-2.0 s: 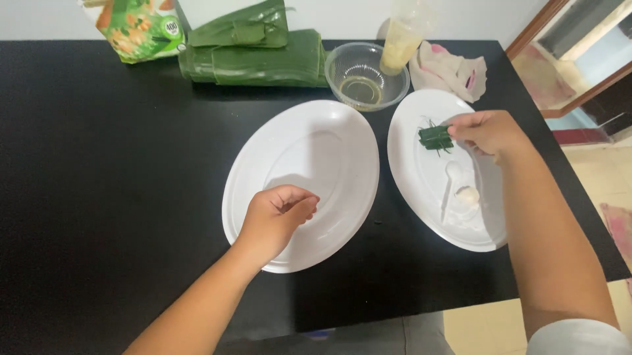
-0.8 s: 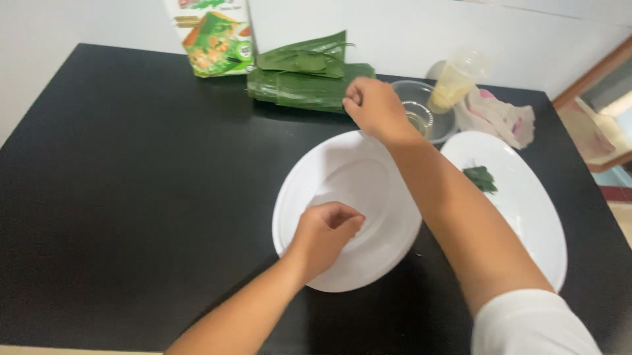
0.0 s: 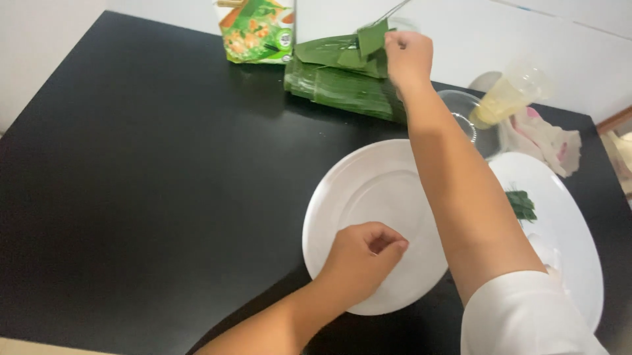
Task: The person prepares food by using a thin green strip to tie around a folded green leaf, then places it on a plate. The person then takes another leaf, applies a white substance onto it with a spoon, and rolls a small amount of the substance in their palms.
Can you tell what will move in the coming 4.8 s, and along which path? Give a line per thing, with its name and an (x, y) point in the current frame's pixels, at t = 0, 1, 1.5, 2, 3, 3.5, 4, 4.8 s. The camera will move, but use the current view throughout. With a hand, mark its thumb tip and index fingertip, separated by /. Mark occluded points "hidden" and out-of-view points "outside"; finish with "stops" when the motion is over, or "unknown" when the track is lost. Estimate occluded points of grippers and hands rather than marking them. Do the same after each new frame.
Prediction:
small square banana leaf piece: (372, 38) (423, 214) (403, 235) (399, 224) (405, 237) (396, 230) (376, 210) (376, 219)
white plastic spoon: hidden hidden (530, 261) (535, 242) (467, 138) (492, 126) (427, 209) (392, 225)
left hand: (401, 244)/(406, 250) (397, 226)/(396, 213) (399, 232)/(392, 241) (390, 227)/(349, 233) (397, 240)/(400, 223) (382, 230)/(371, 199) (357, 216)/(364, 198) (354, 212)/(364, 204)
right hand: (392, 38)/(385, 38) (442, 206)/(446, 194) (553, 260)/(567, 283) (552, 265)/(558, 278) (503, 143)/(499, 144) (522, 141)/(519, 141) (454, 223)/(451, 219) (428, 234)/(420, 229)

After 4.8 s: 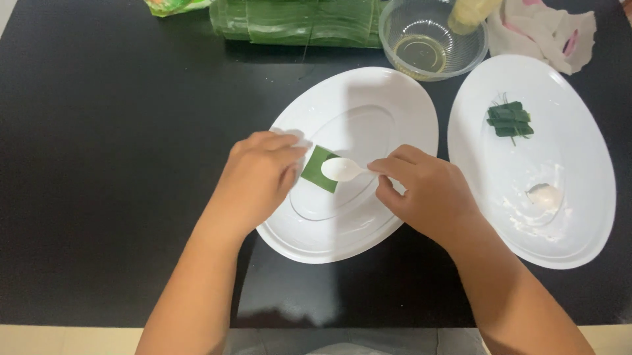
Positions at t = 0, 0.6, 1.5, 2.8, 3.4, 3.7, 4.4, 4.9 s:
small square banana leaf piece: (321, 169) (323, 169) (339, 182) (337, 184) (338, 183) stops
white plastic spoon: (357, 171) (360, 177) (374, 166) (384, 166) (383, 168) (389, 164) (392, 156) (389, 155)
left hand: (293, 165)/(306, 154) (301, 186)/(307, 166) (323, 207)/(317, 184) (317, 191)/(321, 179) (317, 190)/(322, 180) (313, 186)/(321, 182) (316, 187)/(321, 182) (329, 192)/(323, 182)
right hand: (382, 176)/(373, 171) (379, 177)/(379, 170) (388, 158)/(389, 155) (387, 168)/(402, 160) (384, 166)/(399, 161) (391, 162)/(405, 155) (396, 153)/(408, 149) (392, 156)/(401, 150)

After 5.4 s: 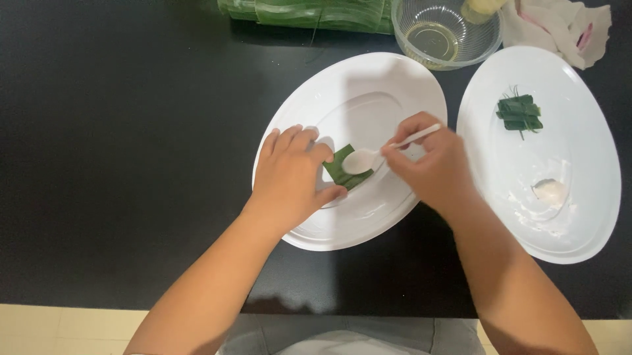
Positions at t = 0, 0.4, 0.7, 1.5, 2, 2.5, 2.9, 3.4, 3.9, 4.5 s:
white plastic spoon: (387, 150) (383, 150) (380, 151) (382, 144) (387, 143) (396, 142) (394, 153) (407, 145) (407, 141) (399, 145)
right hand: (391, 150)/(398, 146) (386, 149)/(395, 146) (380, 146)/(392, 145) (384, 142)/(394, 139) (392, 145)/(402, 139) (398, 137)/(405, 135) (395, 152)/(403, 150) (407, 145)/(415, 142) (408, 144)/(417, 141) (400, 145)/(411, 142)

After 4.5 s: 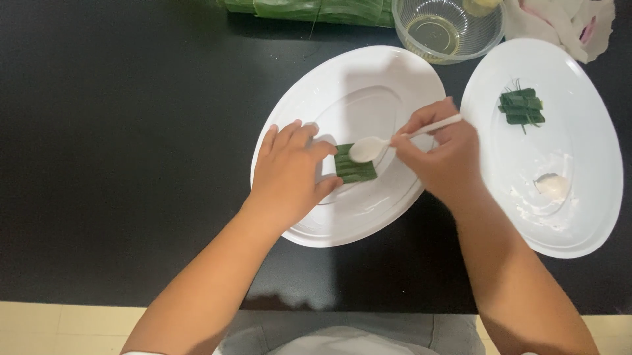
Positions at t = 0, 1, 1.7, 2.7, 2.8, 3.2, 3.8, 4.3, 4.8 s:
white plastic spoon: (400, 139) (389, 141) (405, 132) (387, 153) (382, 155) (389, 156) (403, 141) (403, 135) (423, 130)
right hand: (401, 139)/(411, 136) (389, 140)/(398, 141) (406, 133)/(417, 130) (385, 154)/(394, 150) (380, 156)/(388, 153) (385, 160)/(395, 156) (402, 142)/(408, 141) (402, 136)/(404, 134) (425, 128)/(429, 128)

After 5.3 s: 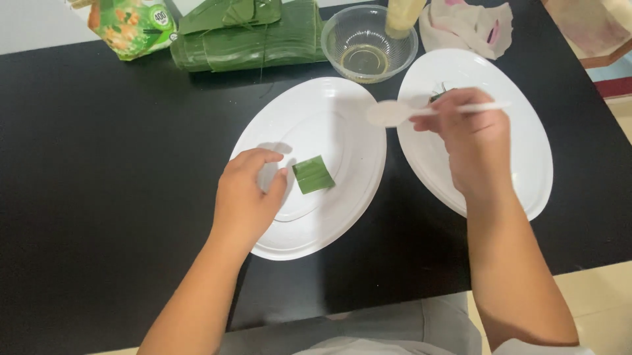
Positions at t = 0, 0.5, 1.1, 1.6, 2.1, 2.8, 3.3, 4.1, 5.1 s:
white plastic spoon: (430, 111) (350, 146) (457, 130) (542, 194) (537, 195) (533, 194) (532, 188) (525, 157) (522, 180)
small bit of white dough: hidden hidden hidden hidden hidden hidden hidden (480, 150) (481, 182)
left hand: (282, 172)/(281, 157) (299, 196)/(287, 171) (299, 183)/(290, 162) (310, 184)/(309, 171) (312, 187)/(311, 175) (311, 189)/(311, 176) (313, 189)/(312, 176) (285, 167)/(300, 166) (302, 176)/(309, 179)
right hand: (449, 99)/(432, 106) (345, 147)/(350, 146) (456, 129)/(446, 125) (532, 189)/(519, 186) (530, 188)/(517, 188) (527, 186)/(516, 188) (525, 180)/(515, 184) (517, 149)/(510, 147) (512, 179)/(525, 177)

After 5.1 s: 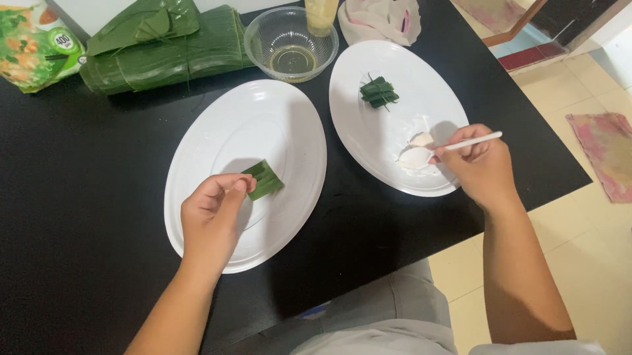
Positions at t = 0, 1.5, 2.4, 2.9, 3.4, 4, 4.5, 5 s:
white plastic spoon: (445, 149) (328, 172) (380, 145) stops
small bit of white dough: (414, 157) (207, 216) hidden hidden hidden hidden hidden hidden
left hand: (242, 181)/(251, 183) (156, 188)/(208, 161) (146, 194)/(219, 147) (151, 186)/(225, 150) (128, 201)/(181, 167) (100, 202)/(198, 150) (74, 201)/(149, 147) (72, 207)/(158, 145)
right hand: (438, 149)/(448, 146) (324, 165)/(311, 168) (150, 333)/(83, 258) (162, 291)/(97, 211) (176, 293)/(118, 205) (187, 245)/(142, 155) (184, 270)/(134, 177) (174, 311)/(121, 207)

